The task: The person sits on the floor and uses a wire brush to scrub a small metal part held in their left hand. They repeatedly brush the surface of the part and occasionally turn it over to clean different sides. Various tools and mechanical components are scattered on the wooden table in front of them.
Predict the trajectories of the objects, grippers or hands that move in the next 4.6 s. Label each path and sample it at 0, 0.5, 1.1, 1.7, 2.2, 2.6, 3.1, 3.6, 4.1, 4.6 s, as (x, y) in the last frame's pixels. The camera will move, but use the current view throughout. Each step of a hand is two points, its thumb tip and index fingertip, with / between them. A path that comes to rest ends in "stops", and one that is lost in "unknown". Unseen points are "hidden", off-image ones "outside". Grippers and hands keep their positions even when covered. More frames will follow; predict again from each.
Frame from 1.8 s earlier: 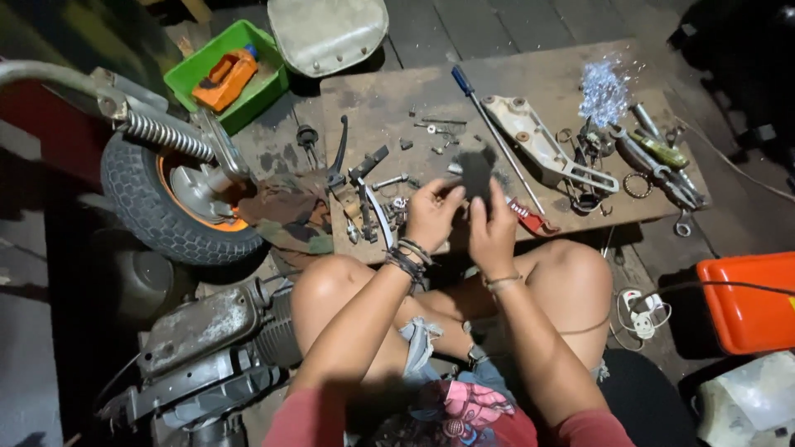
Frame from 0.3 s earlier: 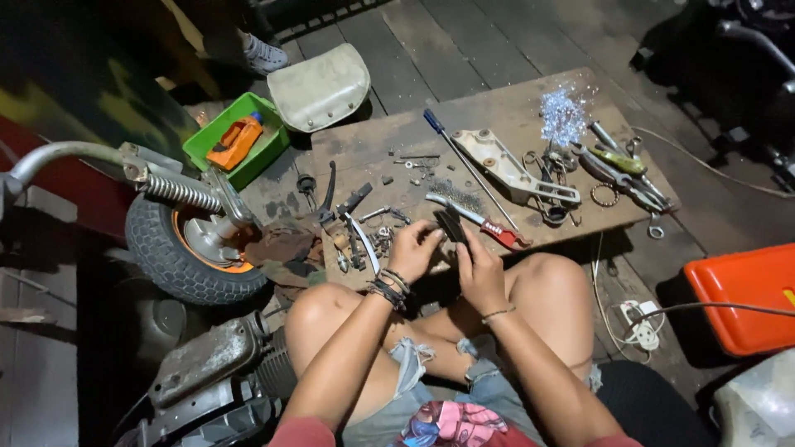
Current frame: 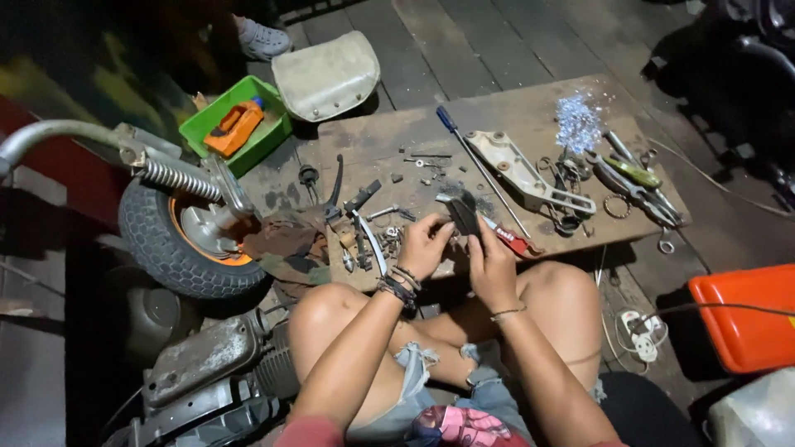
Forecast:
dark folded sandpaper: (463, 214) (447, 212) (451, 208) (441, 204) (441, 208) (443, 205) (445, 197) (462, 201) (467, 228) (477, 218)
small dark metal part: (443, 222) (431, 208) (442, 217) (434, 213) (427, 206) (413, 194) (427, 203) (403, 211) hidden hidden
left hand: (451, 227)/(453, 229) (432, 212)/(438, 216) (443, 222)/(450, 222) (438, 222)/(446, 223) (427, 207)/(435, 214) (405, 193)/(416, 198) (431, 208)/(435, 212) (415, 216)/(411, 215) (399, 218)/(393, 220) (422, 245)/(410, 231)
right hand: (472, 240)/(474, 218) (459, 238)/(455, 213) (459, 231)/(456, 209) (449, 228)/(446, 202) (451, 232)/(447, 206) (453, 230)/(449, 206) (456, 225)/(456, 202) (475, 226)/(473, 202) (489, 246)/(481, 225) (494, 244)/(490, 221)

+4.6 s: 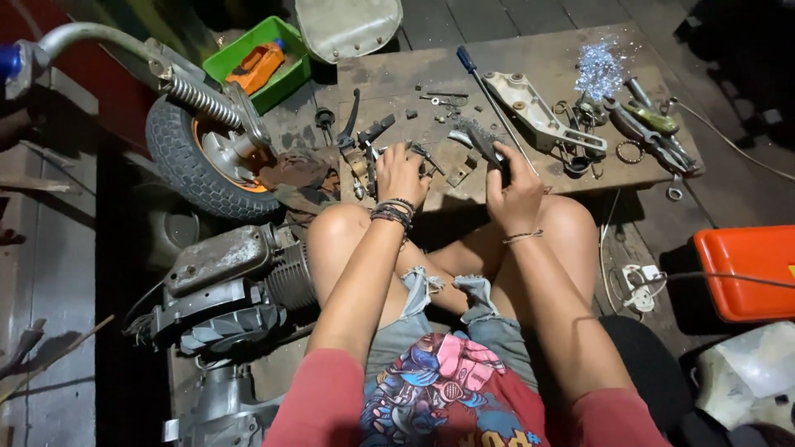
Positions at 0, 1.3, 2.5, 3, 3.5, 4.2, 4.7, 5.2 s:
dark folded sandpaper: (483, 144) (504, 106) (493, 127) (491, 143) (484, 173) (471, 174) (463, 176) (494, 132)
small flat elongated metal piece: (450, 102) (450, 102) hidden (419, 143) (437, 179) (438, 176) stops
left hand: (429, 181)/(418, 167) (438, 117)/(430, 104) (415, 95)/(414, 93) (423, 149)/(423, 140) (437, 185)/(440, 178) (442, 181)/(444, 171) (440, 182)/(445, 175) (436, 176)/(440, 168)
right hand: (498, 171)/(495, 146) (499, 131)/(511, 109) (494, 146)/(509, 125) (495, 167)/(507, 138) (491, 187)/(494, 179) (482, 194)/(489, 169) (474, 191)/(481, 176) (503, 152)/(505, 138)

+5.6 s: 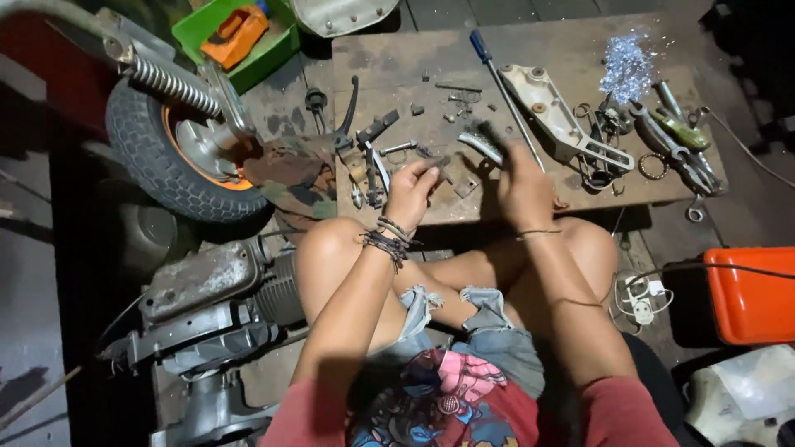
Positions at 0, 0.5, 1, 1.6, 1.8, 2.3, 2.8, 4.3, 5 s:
dark folded sandpaper: (492, 138) (506, 167) (455, 196) (502, 177) (490, 167) (486, 164) (476, 158) (505, 148) (502, 146)
small flat elongated metal piece: (436, 163) (437, 161) (444, 172) (448, 165) (457, 172) (446, 154) (458, 158) (460, 167) (464, 169)
left hand: (434, 171)/(439, 162) (435, 169)/(442, 164) (442, 176)/(447, 173) (444, 174)/(451, 167) (454, 179)/(461, 170) (447, 164)/(453, 153) (456, 167)/(459, 160) (459, 177)/(467, 167) (455, 178)/(468, 172)
right hand: (506, 171)/(504, 150) (513, 190)/(504, 158) (481, 216)/(468, 193) (504, 200)/(499, 176) (501, 194)/(498, 170) (497, 193)/(495, 165) (495, 184)/(487, 154) (516, 180)/(519, 149) (514, 177)/(517, 149)

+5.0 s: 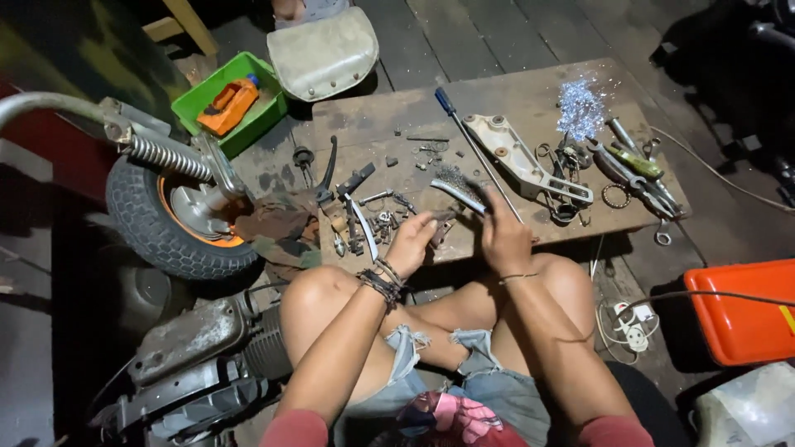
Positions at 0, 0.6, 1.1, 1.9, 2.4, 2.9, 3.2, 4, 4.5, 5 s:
dark folded sandpaper: (475, 191) (464, 223) (488, 183) (461, 211) (479, 204) (457, 211) (441, 210) (432, 223) (436, 219) (442, 211)
small flat elongated metal piece: (441, 216) (437, 213) (437, 213) (429, 210) (428, 206) (426, 214) (437, 223) hidden hidden (423, 207)
left hand: (434, 224)/(445, 218) (429, 216)/(437, 212) (430, 216)/(439, 214) (425, 220)/(433, 214) (433, 218)/(433, 209) (436, 221)/(433, 213) (440, 230)/(443, 225) (434, 231)/(438, 222) (433, 228)/(441, 218) (418, 213)/(425, 205)
right hand: (490, 219)/(488, 193) (475, 235)/(469, 224) (500, 210)/(498, 184) (475, 231)/(467, 209) (489, 228)/(488, 198) (466, 229)/(471, 204) (456, 233)/(448, 211) (458, 234)/(442, 216) (457, 234)/(447, 214) (455, 234)/(452, 212)

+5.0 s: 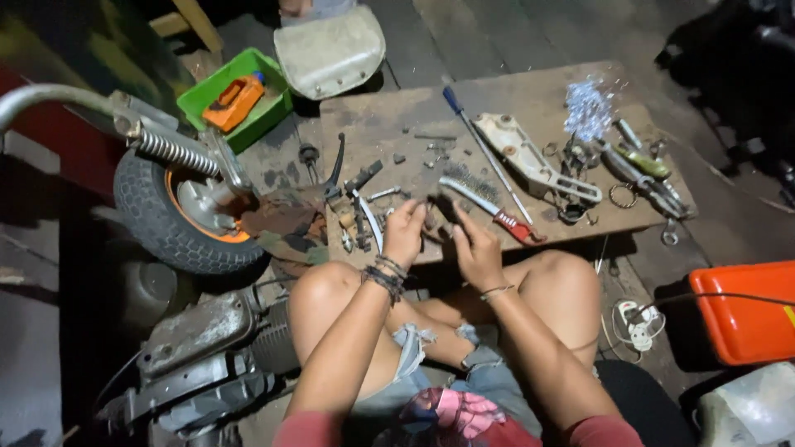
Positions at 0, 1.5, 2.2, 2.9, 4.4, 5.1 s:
dark folded sandpaper: (446, 207) (465, 201) (442, 213) (441, 212) (458, 204) (438, 219)
left hand: (421, 209)/(427, 202) (445, 220)/(444, 205) (436, 226)/(439, 219) (433, 230)/(443, 226) (431, 223)/(436, 232) (425, 222)/(439, 221)
right hand: (458, 231)/(455, 209) (457, 218)/(458, 231) (468, 226)/(461, 202) (461, 227)/(460, 199) (458, 224)/(462, 209) (454, 235)/(452, 209)

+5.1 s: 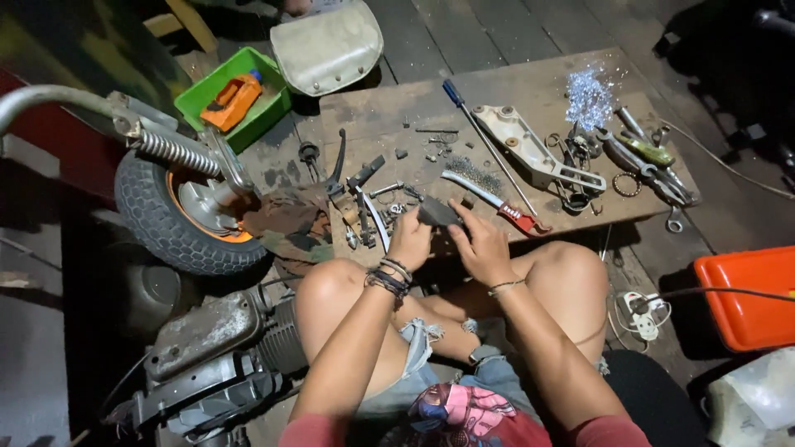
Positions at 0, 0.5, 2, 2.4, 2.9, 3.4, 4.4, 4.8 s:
dark folded sandpaper: (439, 212) (444, 211) (445, 211) (433, 211) (439, 214) (439, 207) (450, 203) (463, 196)
small flat elongated metal piece: hidden hidden (414, 211) hidden hidden hidden hidden (432, 200)
left hand: (425, 216)/(439, 215) (444, 228)/(456, 222) (413, 206)/(406, 218) (429, 213)/(436, 222) (430, 228)/(435, 226) (430, 218)/(436, 225) (429, 211)/(437, 210) (429, 207)/(435, 202)
right hand: (455, 229)/(452, 203) (457, 230)/(460, 197) (461, 227)/(464, 191) (448, 227)/(451, 189) (456, 232)/(457, 197) (457, 225)/(454, 193) (468, 224)/(468, 199) (483, 218)/(482, 193)

